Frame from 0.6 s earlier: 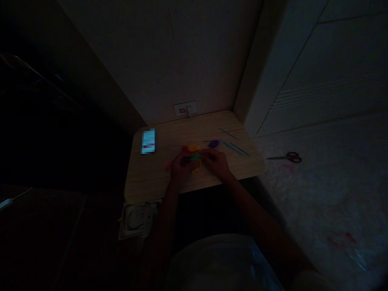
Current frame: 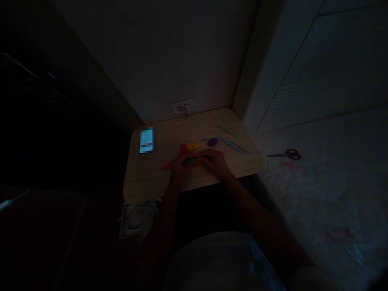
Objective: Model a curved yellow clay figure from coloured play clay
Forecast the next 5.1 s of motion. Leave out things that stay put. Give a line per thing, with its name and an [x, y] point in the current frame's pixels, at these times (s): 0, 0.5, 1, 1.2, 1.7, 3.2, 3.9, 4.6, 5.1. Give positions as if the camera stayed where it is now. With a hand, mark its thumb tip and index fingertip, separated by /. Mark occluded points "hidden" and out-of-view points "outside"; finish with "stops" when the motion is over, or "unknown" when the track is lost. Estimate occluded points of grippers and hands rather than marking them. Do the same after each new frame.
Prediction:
green clay piece: [193, 161] [186, 155] [186, 157] [185, 159] [185, 163] stops
left hand: [198, 161]/[195, 157] [185, 154]/[185, 151] [188, 159]/[191, 154] [187, 159]/[189, 154] [186, 165]/[190, 160] [184, 165]/[188, 158] stops
right hand: [197, 159]/[196, 159] [220, 141]/[216, 140] [215, 144]/[215, 143] [219, 142]/[218, 142] [214, 144]/[214, 145] [211, 145]/[209, 151] [209, 149]/[206, 150] [212, 160]/[208, 155] [214, 160]/[209, 158]

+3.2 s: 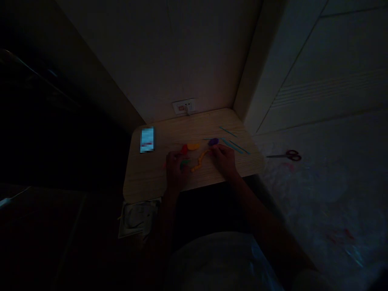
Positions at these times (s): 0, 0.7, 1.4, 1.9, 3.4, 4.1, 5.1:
left hand: [184, 164]/[188, 158] [183, 164]/[187, 158] [184, 163]/[187, 159] [183, 165]/[187, 158] [186, 162]/[185, 157] [189, 162]/[192, 158] [187, 156]/[189, 147]
right hand: [212, 145]/[209, 151] [209, 149]/[206, 150] [212, 160]/[209, 155] [214, 160]/[210, 158] [190, 156]/[187, 157] [211, 141]/[209, 139] [205, 145]/[203, 140]

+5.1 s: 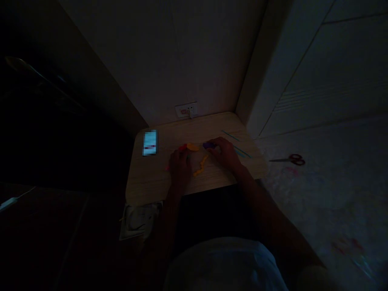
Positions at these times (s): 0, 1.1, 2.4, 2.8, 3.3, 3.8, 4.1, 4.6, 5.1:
purple clay lump: [209, 145] [197, 167] [195, 168] [194, 170] [181, 173] [181, 174] hidden hidden hidden
small purple clay piece: hidden hidden hidden hidden [231, 151] [221, 154] [217, 157] [213, 157] [211, 160]
left hand: [189, 160]/[191, 151] [199, 166]/[194, 166] [204, 168]/[199, 164] [202, 168]/[200, 167] [191, 168]/[192, 168] [188, 172]/[190, 171] stops
right hand: [207, 148]/[206, 144] [199, 169]/[198, 166] [213, 156]/[211, 153] [202, 168]/[200, 163] [233, 148]/[227, 153] [223, 153]/[219, 155] [218, 156]/[217, 155] [214, 160]/[211, 154] [211, 161]/[208, 161]

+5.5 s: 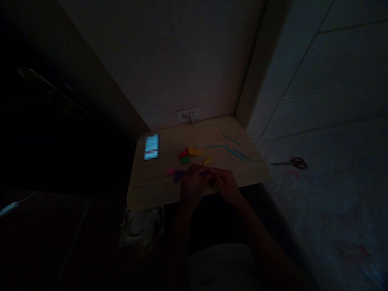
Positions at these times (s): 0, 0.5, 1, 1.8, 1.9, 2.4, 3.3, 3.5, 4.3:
small purple clay piece: [210, 172] [206, 173] [206, 174] [207, 176] [208, 177] [208, 176] [208, 177] [237, 160] [215, 168]
left hand: [210, 175]/[210, 171] [206, 174]/[203, 175] [204, 177]/[201, 174] [208, 179]/[205, 178] [208, 178]/[206, 176] [207, 177]/[205, 174] [206, 178]/[206, 179] [193, 172]/[193, 174] [183, 173]/[185, 171]
right hand: [209, 169]/[207, 183] [207, 175]/[206, 172] [209, 173]/[208, 174] [211, 168]/[213, 187] [211, 167]/[215, 189] [216, 165]/[213, 189] [211, 177]/[209, 176] [235, 160]/[231, 161] [216, 168]/[214, 167]

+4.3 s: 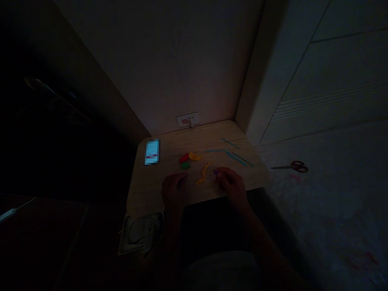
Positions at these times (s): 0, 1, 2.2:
small purple clay piece: [216, 172] [209, 180] hidden
left hand: [183, 178]/[186, 176] [187, 183]/[188, 179] [219, 185]/[217, 175]
right hand: [217, 172]/[215, 172] [210, 178]/[211, 176] [209, 171]/[206, 157]

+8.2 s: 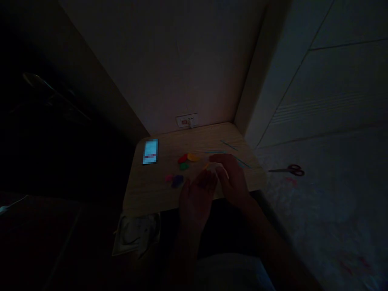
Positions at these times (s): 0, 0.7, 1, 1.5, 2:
small purple clay piece: [203, 184] [205, 184] [209, 184] [209, 186] [211, 187]
left hand: [190, 174]/[204, 172] [199, 178]/[207, 172] [205, 183]/[210, 179] [209, 185]/[211, 181] [206, 185]/[210, 185]
right hand: [218, 168]/[208, 162] [206, 186]/[201, 181] [209, 186]/[206, 180] [209, 187]/[205, 182] [209, 189]/[206, 182]

